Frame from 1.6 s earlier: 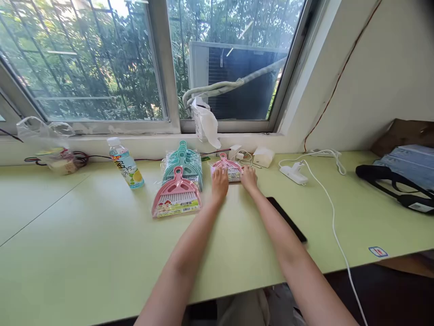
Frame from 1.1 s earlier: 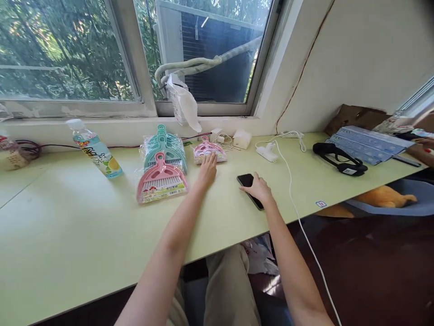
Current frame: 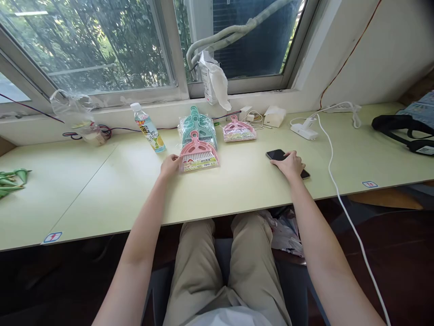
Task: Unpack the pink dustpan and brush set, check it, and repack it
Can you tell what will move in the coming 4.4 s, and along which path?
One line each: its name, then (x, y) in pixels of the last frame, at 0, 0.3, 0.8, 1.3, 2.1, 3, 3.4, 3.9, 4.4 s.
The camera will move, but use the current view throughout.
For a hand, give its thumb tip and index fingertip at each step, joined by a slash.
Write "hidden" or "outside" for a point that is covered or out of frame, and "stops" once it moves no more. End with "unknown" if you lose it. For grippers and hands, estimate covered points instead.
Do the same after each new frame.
pink dustpan: (199, 154) (199, 156) (190, 141) (191, 141) (194, 150) (191, 153) (190, 169) (201, 145) (206, 138)
pink brush with white bristles: (198, 151) (197, 153) (188, 139) (189, 139) (191, 149) (189, 153) (188, 168) (199, 143) (203, 135)
clear plastic bag: (199, 156) (199, 157) (190, 144) (192, 143) (195, 152) (191, 157) (187, 172) (162, 148) (173, 123)
yellow-green paper label: (201, 164) (200, 165) (194, 153) (198, 150) (202, 155) (201, 156) (203, 168) (210, 148) (211, 146)
left hand: (183, 156)/(180, 161) (186, 160)/(184, 163) (184, 155)/(184, 146) (184, 155)/(184, 147) (173, 147)/(177, 142) (161, 144)/(164, 144) (171, 150)/(169, 150) (157, 146)/(162, 148) (192, 156)/(198, 158)
right hand: (271, 160)/(285, 156) (270, 156)/(277, 146) (194, 157)/(191, 156) (206, 150)/(207, 153) (206, 152)/(210, 144) (205, 154)/(206, 148) (204, 162)/(200, 155) (213, 144)/(216, 139) (216, 143)/(221, 139)

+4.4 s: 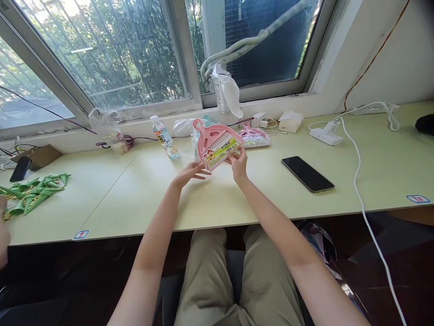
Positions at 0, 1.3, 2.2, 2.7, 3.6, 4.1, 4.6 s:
pink dustpan: (217, 145) (224, 143) (225, 145) (223, 144) (210, 151) (208, 151) (208, 158)
pink brush with white bristles: (215, 142) (222, 140) (223, 142) (222, 142) (208, 149) (206, 149) (207, 157)
clear plastic bag: (186, 132) (189, 138) (191, 136) (192, 138) (160, 164) (143, 178) (143, 178)
yellow-green paper label: (222, 153) (226, 151) (227, 151) (227, 150) (218, 156) (217, 156) (245, 156)
left hand: (204, 163)/(210, 165) (205, 159)/(204, 163) (196, 154)/(197, 156) (197, 152)/(197, 153) unknown
right hand: (227, 149)/(232, 146) (230, 153)/(238, 149) (233, 154)/(239, 152) (232, 154)/(239, 150) (224, 154)/(228, 149) (222, 155)/(226, 150) (250, 152)/(246, 151)

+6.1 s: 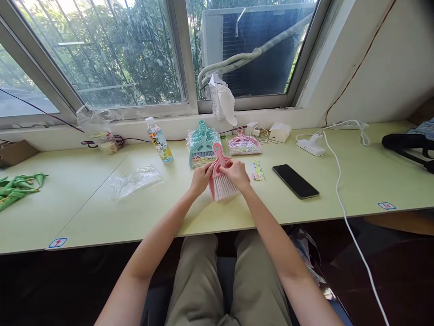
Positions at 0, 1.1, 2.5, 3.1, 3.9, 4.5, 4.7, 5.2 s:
pink dustpan: (220, 179) (203, 154) (198, 193) (209, 191) (226, 198) (230, 195) (230, 194) (217, 180)
pink brush with white bristles: (222, 176) (225, 172) (242, 185) (245, 179) (225, 195) (230, 194) (231, 193) (217, 179)
left hand: (214, 165)/(219, 162) (185, 151)/(189, 149) (193, 171)/(191, 171) (197, 177)/(195, 180) (213, 181)/(207, 191) (206, 181)/(213, 178) (206, 181)/(214, 179) (212, 167)/(212, 156)
right hand: (220, 168)/(223, 169) (224, 160)/(225, 165) (238, 172)/(244, 172) (243, 169)/(248, 169) (217, 185)/(223, 186) (220, 184)/(223, 184) (220, 185)/(224, 184) (216, 167)/(218, 167)

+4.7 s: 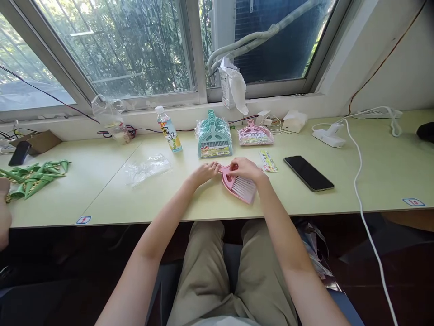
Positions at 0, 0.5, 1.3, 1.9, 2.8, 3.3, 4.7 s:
pink dustpan: (238, 184) (225, 169) (220, 160) (214, 152) (218, 153) (217, 154) (215, 156)
pink brush with white bristles: (239, 182) (226, 168) (220, 158) (214, 151) (215, 152) (215, 152) (213, 155)
clear plastic bag: (146, 169) (146, 169) (146, 169) (146, 169) (146, 169) (146, 169) (165, 171)
yellow-green paper label: (268, 161) (268, 161) (252, 165) (247, 164) (228, 156) stops
left hand: (214, 170)/(222, 168) (220, 156)/(220, 144) (217, 161)/(215, 154) (215, 163)/(211, 144) (217, 160)/(215, 146) (220, 166)/(216, 148) (158, 174)/(161, 175)
right hand: (228, 174)/(231, 173) (224, 156)/(227, 156) (247, 164)/(253, 153) (241, 161)/(247, 154) (231, 151)/(235, 154) (230, 152)/(243, 143) (227, 156)/(229, 152)

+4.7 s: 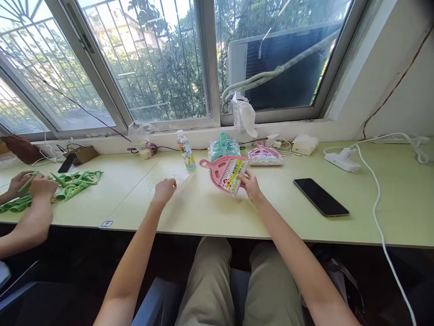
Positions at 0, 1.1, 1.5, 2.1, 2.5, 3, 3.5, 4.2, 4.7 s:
pink dustpan: (226, 173) (239, 169) (237, 170) (238, 166) (239, 164) (230, 168) (236, 164) (233, 170) (233, 172)
pink brush with white bristles: (224, 172) (237, 168) (235, 169) (236, 165) (237, 162) (228, 166) (233, 162) (231, 168) (231, 171)
clear plastic bag: (180, 184) (201, 160) (209, 154) (219, 149) (220, 151) (224, 156) (225, 159) (229, 163) (228, 168)
yellow-green paper label: (236, 176) (247, 172) (245, 173) (246, 171) (247, 169) (239, 172) (243, 170) (242, 174) (242, 176)
left hand: (174, 186)/(177, 188) (209, 175)/(209, 163) (213, 175)/(216, 161) (212, 174)/(219, 160) (212, 170)/(204, 156) (215, 164)/(215, 157) (227, 173)/(225, 160) (230, 176)/(226, 163) (229, 177)/(224, 165)
right hand: (237, 174)/(239, 170) (248, 171)/(251, 167) (246, 170)/(250, 167) (248, 170)/(251, 166) (249, 170)/(253, 167) (243, 172)/(245, 168) (245, 169)/(250, 168) (244, 173)/(246, 168) (245, 175)/(249, 167)

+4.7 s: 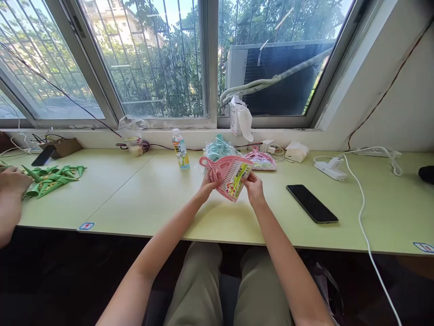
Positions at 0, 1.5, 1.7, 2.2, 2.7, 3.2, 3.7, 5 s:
pink dustpan: (229, 176) (219, 185) (219, 185) (217, 186) (227, 175) (233, 171) (234, 167) (233, 166)
pink brush with white bristles: (227, 174) (217, 182) (217, 182) (216, 183) (225, 173) (231, 169) (232, 165) (231, 165)
clear plastic bag: (224, 171) (213, 185) (213, 186) (212, 186) (225, 174) (232, 170) stops
yellow-green paper label: (237, 180) (228, 186) (227, 187) (227, 190) (234, 182) (239, 176) stops
left hand: (225, 180)/(219, 167) (222, 184)/(228, 174) (220, 184)/(226, 172) (223, 185)/(228, 174) (222, 185)/(227, 184) (226, 182)/(227, 171) (231, 178)/(230, 168) (230, 179)/(224, 170)
right hand: (241, 179)/(245, 171) (229, 182)/(242, 166) (229, 182)/(237, 169) (228, 183)/(228, 171) (237, 178)/(240, 165) (241, 175)/(255, 161) (243, 173)/(263, 161) (240, 176)/(257, 162)

